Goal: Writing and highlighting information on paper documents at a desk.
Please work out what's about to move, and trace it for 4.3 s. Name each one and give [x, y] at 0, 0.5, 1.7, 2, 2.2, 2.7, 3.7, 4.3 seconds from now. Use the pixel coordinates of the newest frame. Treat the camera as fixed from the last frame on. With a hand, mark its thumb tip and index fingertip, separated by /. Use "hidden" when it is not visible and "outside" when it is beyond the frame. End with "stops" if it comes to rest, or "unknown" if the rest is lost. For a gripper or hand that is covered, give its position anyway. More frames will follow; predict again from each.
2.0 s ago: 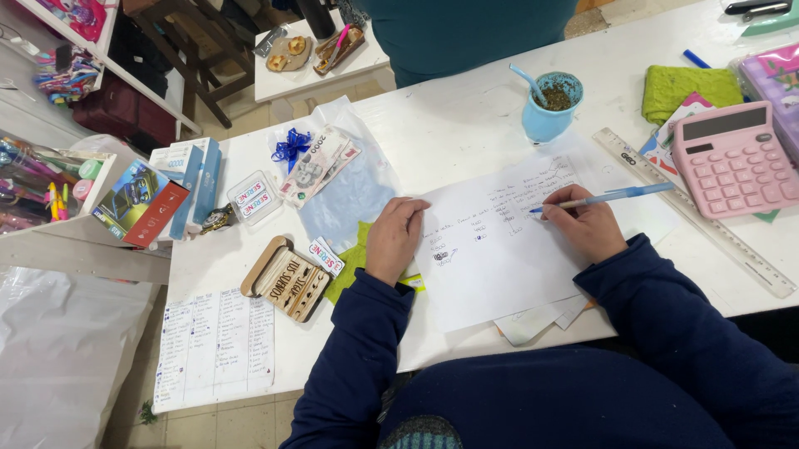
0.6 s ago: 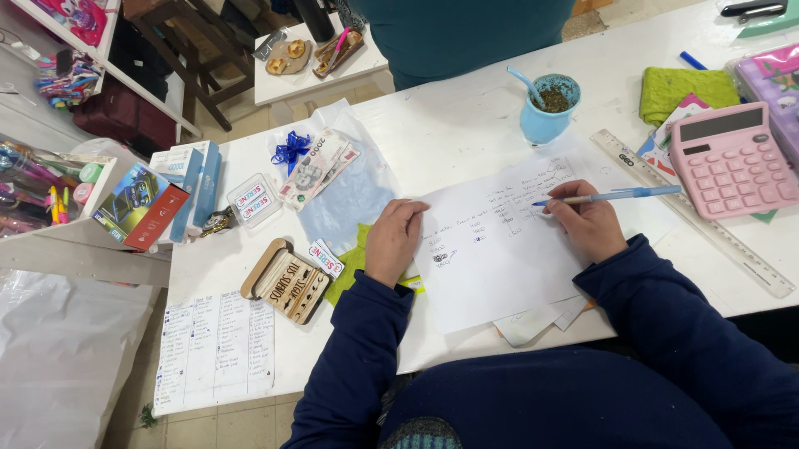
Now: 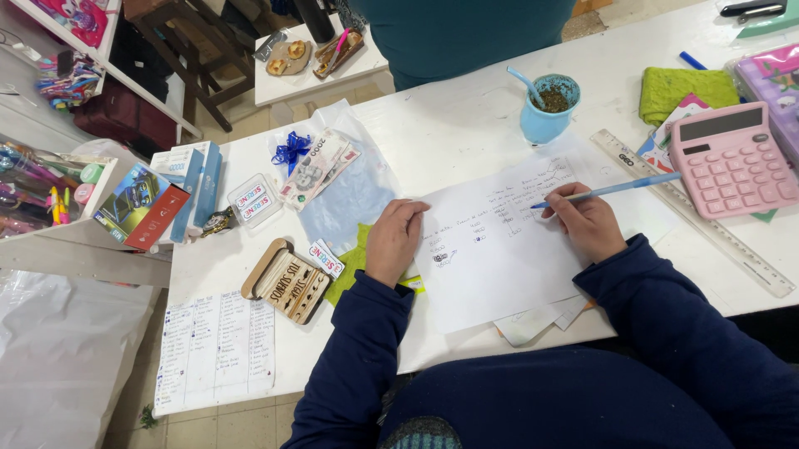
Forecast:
blue ballpoint pen: [605, 191] [603, 188] [629, 206] [625, 208] [622, 211] [619, 207] [598, 197] [584, 208]
right hand: [554, 198]/[550, 201] [555, 196]/[550, 202] [550, 203]/[563, 200] [549, 200]/[556, 199] [550, 201]/[554, 199] [556, 194]/[553, 201] [556, 196]/[557, 219] [542, 209]/[545, 207]

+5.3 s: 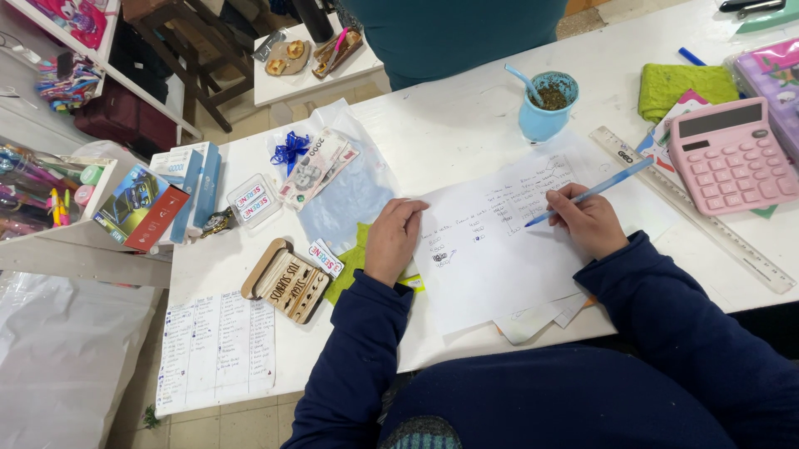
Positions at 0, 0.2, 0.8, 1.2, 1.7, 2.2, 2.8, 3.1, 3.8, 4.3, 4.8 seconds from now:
blue ballpoint pen: [589, 192] [589, 192] [588, 200] [586, 200] [590, 213] [580, 216] [573, 214] stops
right hand: [552, 194]/[549, 208] [553, 195]/[549, 208] [547, 200]/[545, 202] [545, 204]/[546, 205] [544, 208]/[541, 198] [532, 220]/[529, 212] [526, 232]/[531, 229] stops

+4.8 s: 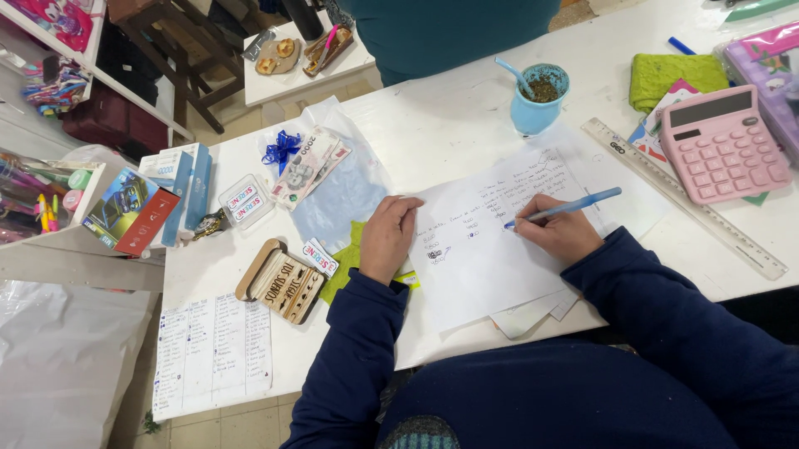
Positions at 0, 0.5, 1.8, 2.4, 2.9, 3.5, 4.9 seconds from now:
blue ballpoint pen: [563, 208] [599, 192] [588, 183] stops
right hand: [520, 228]/[523, 225] [540, 199]/[541, 195] [538, 203]/[537, 200] [537, 205]/[536, 201] [541, 200]/[540, 196] [535, 205]/[538, 204] [535, 205]/[537, 203]

